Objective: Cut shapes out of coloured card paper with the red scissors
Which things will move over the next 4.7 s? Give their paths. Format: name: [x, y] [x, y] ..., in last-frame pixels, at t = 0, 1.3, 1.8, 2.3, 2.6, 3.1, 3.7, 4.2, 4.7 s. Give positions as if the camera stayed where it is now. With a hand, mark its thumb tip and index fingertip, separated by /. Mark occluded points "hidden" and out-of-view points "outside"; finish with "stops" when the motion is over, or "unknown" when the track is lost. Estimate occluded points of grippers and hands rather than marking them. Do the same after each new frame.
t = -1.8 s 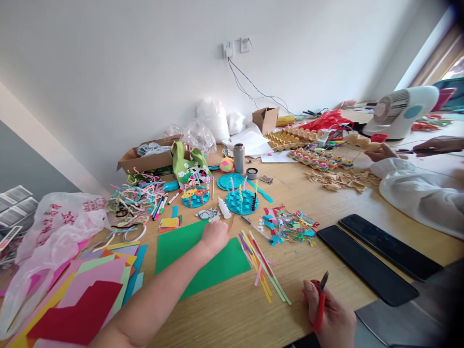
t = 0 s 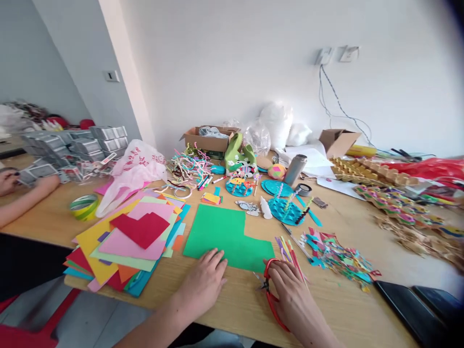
red scissors: [270, 293] [307, 289] [290, 289] [295, 292] [297, 289] [298, 285] [290, 270] [291, 273] [294, 274]
green card sheet with cut-out corner: [223, 239] [223, 238] [230, 238] [211, 227] [205, 225] [202, 221] [205, 221] [199, 219] [208, 209]
left hand: [225, 278]/[229, 261] [230, 244]/[232, 238] [228, 242]/[231, 228] [208, 228]/[213, 216] [205, 226]/[210, 214] [203, 223]/[209, 210] [205, 224]/[211, 211] [203, 228]/[203, 208] [219, 231]/[216, 211]
right hand: [273, 280]/[264, 275] [284, 270]/[284, 270] [267, 270]/[268, 277] [271, 271]/[272, 281] [275, 268]/[270, 273] [279, 264]/[270, 262] [272, 254]/[270, 258] [271, 256]/[271, 256] [272, 257]/[276, 259]

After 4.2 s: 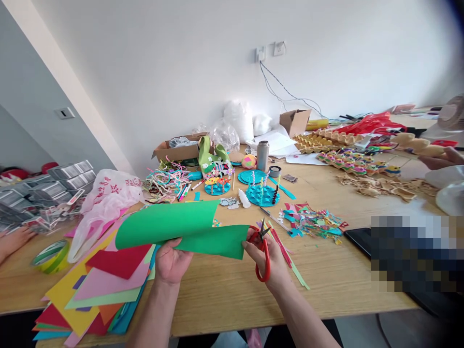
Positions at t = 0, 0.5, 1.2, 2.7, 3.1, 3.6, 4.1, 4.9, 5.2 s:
red scissors: [262, 251] [265, 252] [298, 291] [291, 245] [278, 235] [275, 237] [270, 239] [267, 241] [271, 239]
green card sheet with cut-out corner: [181, 230] [188, 217] [199, 203] [211, 214] [205, 212] [201, 209] [188, 244] [192, 214] [199, 205]
left hand: [180, 237]/[178, 217] [194, 235]/[190, 216] [218, 221]/[211, 209] [222, 229]/[224, 228] [217, 225]/[217, 224] [214, 226]/[214, 217] [186, 238]/[197, 244] [203, 222]/[206, 209] [208, 222]/[207, 210]
right hand: [242, 242]/[244, 242] [242, 242]/[250, 243] [281, 263]/[276, 285] [269, 231]/[269, 234] [259, 223]/[261, 233] [256, 229]/[258, 231] [251, 229]/[252, 225] [245, 235]/[251, 238] [251, 229]/[254, 234]

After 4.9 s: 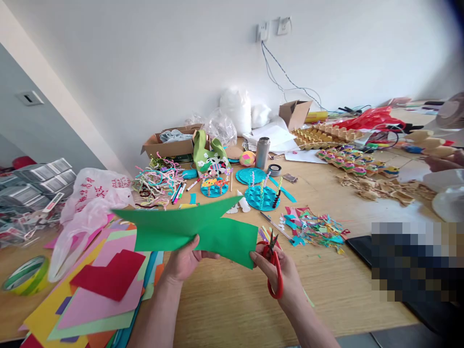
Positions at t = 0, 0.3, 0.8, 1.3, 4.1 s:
red scissors: [273, 263] [278, 260] [286, 256] [274, 258] hidden
green card sheet with cut-out corner: [188, 229] [197, 217] [195, 229] [198, 231] [214, 242]
left hand: [201, 236]/[204, 221] [206, 236]/[204, 219] [204, 234]/[205, 219] [205, 236]/[207, 221] [183, 233]/[189, 227]
right hand: [249, 256]/[255, 257] [255, 247]/[258, 251] [268, 242]/[265, 243] [255, 246]/[257, 252] unknown

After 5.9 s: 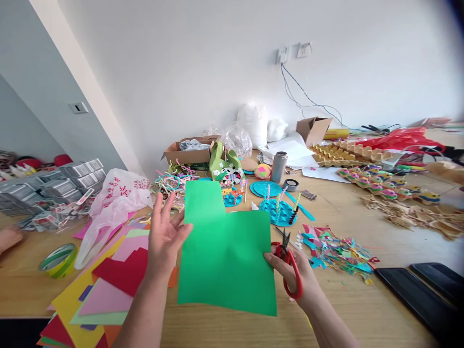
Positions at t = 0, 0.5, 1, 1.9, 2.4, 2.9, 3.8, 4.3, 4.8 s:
red scissors: [289, 263] [292, 271] [293, 268] [292, 266] [296, 271] [297, 297] [291, 282] [292, 282] [293, 288]
green card sheet with cut-out corner: [226, 251] [228, 271] [231, 265] [229, 264] [222, 246] [218, 241] [230, 243] [230, 246] [220, 238]
left hand: [190, 224]/[165, 195] [187, 231]/[191, 213] [188, 256]/[200, 235] [195, 243]/[201, 227] [198, 238]/[199, 230] [193, 232]/[192, 225] [207, 246]/[210, 237] [206, 249]/[209, 236] [198, 242]/[195, 225]
right hand: [264, 254]/[272, 259] [268, 263]/[275, 268] [270, 258]/[278, 267] [267, 255]/[274, 261] [278, 255]/[273, 259] [281, 279]/[270, 295] [269, 262]/[278, 273] [268, 264]/[276, 277] [277, 266]/[272, 280]

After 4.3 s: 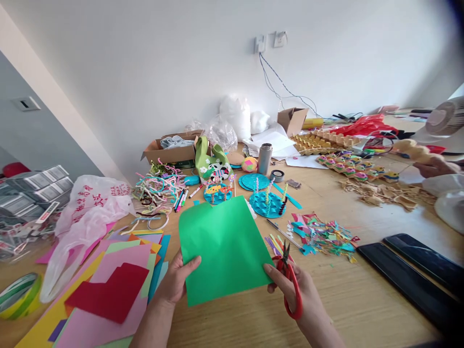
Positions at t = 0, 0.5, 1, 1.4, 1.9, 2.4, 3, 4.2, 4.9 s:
red scissors: [289, 278] [291, 285] [285, 303] stops
green card sheet with cut-out corner: [223, 249] [213, 241] [211, 240] [213, 242] stops
left hand: [199, 256]/[200, 240] [189, 250]/[184, 231] [186, 249]/[183, 233] [188, 250]/[185, 234] stops
right hand: [264, 264]/[273, 274] [273, 264]/[269, 278] [264, 280]/[261, 306] [264, 280]/[262, 307] [264, 279]/[264, 306] [260, 283]/[266, 306] [259, 284]/[268, 308] stops

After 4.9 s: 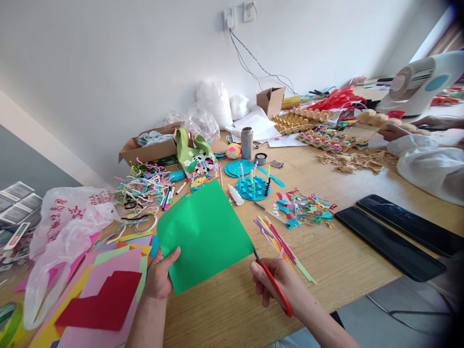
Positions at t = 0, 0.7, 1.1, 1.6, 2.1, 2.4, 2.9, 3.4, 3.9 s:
right hand: [245, 267]/[258, 285] [245, 268]/[264, 286] [247, 269]/[263, 286] [247, 266]/[262, 284] [246, 266]/[263, 285] [246, 264]/[260, 284] [248, 263]/[258, 285] [256, 263]/[260, 290] [250, 268]/[262, 289]

